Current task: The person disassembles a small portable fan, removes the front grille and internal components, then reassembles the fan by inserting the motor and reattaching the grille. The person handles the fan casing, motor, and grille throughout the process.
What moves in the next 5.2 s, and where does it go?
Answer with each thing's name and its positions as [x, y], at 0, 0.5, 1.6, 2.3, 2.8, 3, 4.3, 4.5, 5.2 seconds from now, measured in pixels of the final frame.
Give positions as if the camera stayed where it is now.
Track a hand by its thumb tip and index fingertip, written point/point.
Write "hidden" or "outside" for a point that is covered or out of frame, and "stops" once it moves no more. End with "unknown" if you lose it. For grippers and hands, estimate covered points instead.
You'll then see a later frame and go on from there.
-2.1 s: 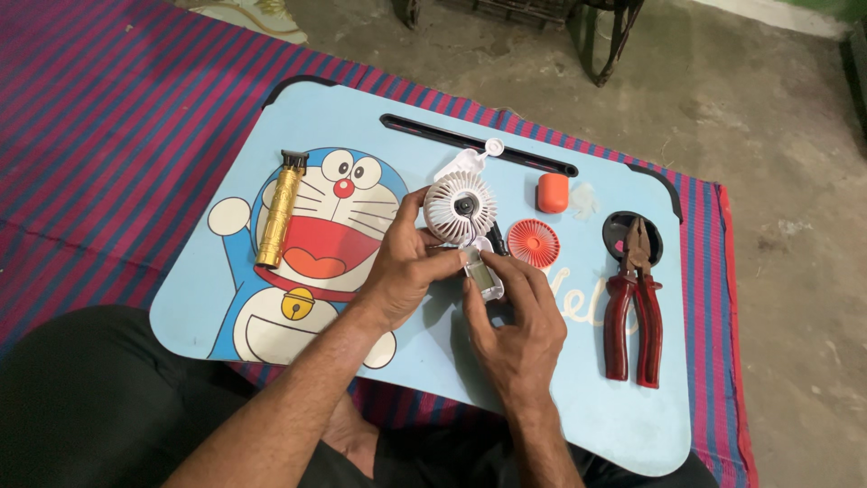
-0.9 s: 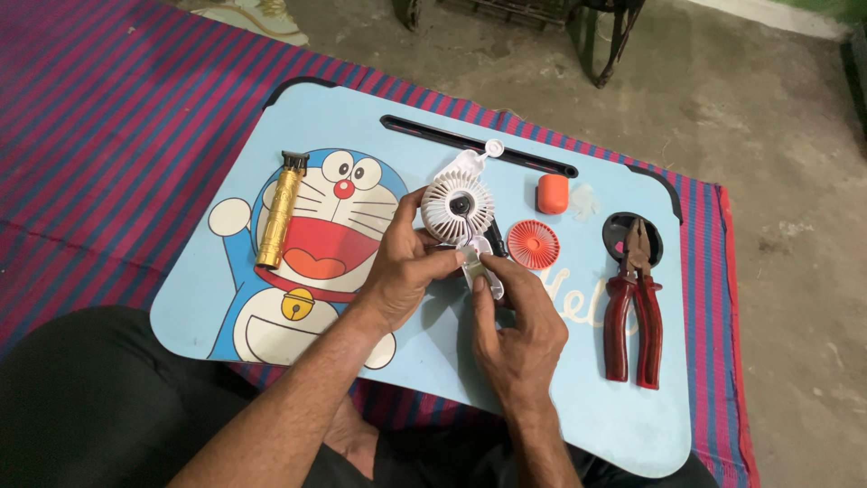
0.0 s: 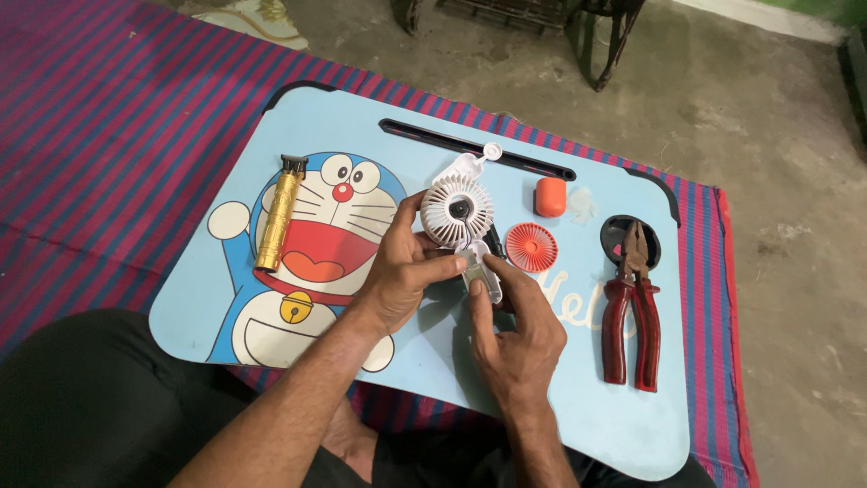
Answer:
white fan handle cover with round tab: [466, 167] [466, 167] [466, 167] [466, 167] [466, 167] [470, 169] [480, 173] [488, 173] [510, 180]
left hand: [458, 261]/[442, 194] [455, 261]/[442, 195] [453, 253]/[437, 195] [442, 243]/[441, 197] [439, 232]/[443, 195] [436, 230]/[444, 195] [440, 234]/[442, 194] stops
right hand: [476, 283]/[491, 257] [481, 282]/[499, 258] [524, 272]/[531, 252] [497, 210]/[508, 176] [469, 201]/[466, 147] [467, 209]/[463, 141] [461, 207]/[473, 158] [460, 205]/[481, 158] [489, 192]/[506, 167]

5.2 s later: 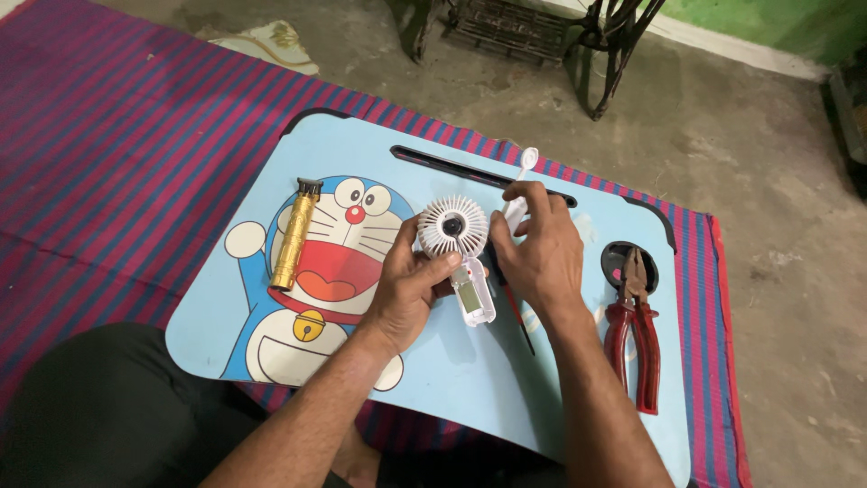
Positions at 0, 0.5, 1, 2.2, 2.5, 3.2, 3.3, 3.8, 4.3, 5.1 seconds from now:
white fan handle cover with round tab: [515, 206] [520, 215] [518, 221] [526, 218] [534, 223] [535, 225] [535, 225] [537, 226] stops
left hand: [451, 257]/[447, 216] [453, 257]/[445, 212] [450, 257]/[446, 213] [451, 252]/[448, 211] [452, 250]/[448, 209] [461, 264]/[449, 212] stops
right hand: [494, 217]/[510, 194] [501, 234]/[529, 207] [498, 241]/[541, 213] [516, 241]/[542, 210] [524, 244]/[551, 208] [525, 246]/[552, 209] [525, 246]/[552, 209] [526, 247]/[556, 208] stops

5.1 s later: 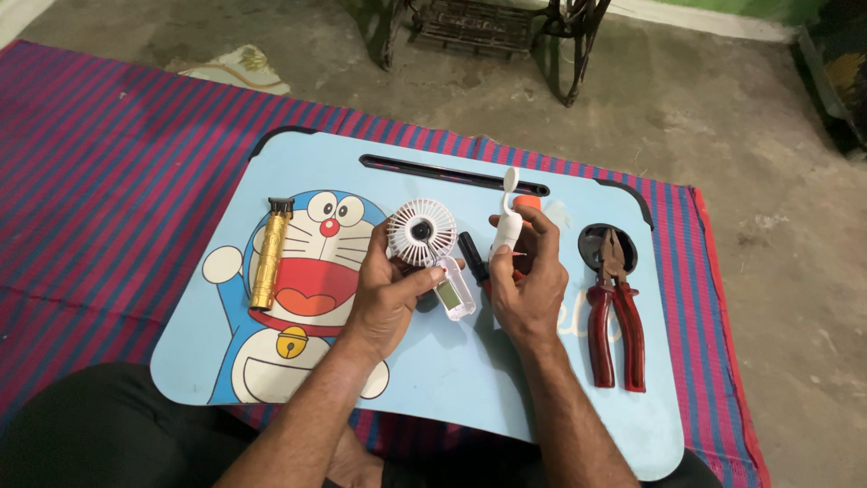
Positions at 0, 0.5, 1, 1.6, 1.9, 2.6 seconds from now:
white portable fan body: [428, 248] [431, 246] [431, 247] [430, 250] [432, 258] [438, 265]
white fan handle cover with round tab: [508, 226] [512, 226] [512, 226] [501, 240] [499, 257] [495, 253]
left hand: [437, 274]/[419, 218] [437, 271]/[416, 216] [418, 249]/[415, 213] [425, 246]/[419, 219] [440, 254]/[409, 237] [442, 261]/[406, 216]
right hand: [504, 247]/[523, 207] [514, 242]/[524, 205] [522, 242]/[522, 204] [497, 249]/[513, 216] [491, 264]/[510, 236] [494, 264]/[519, 226]

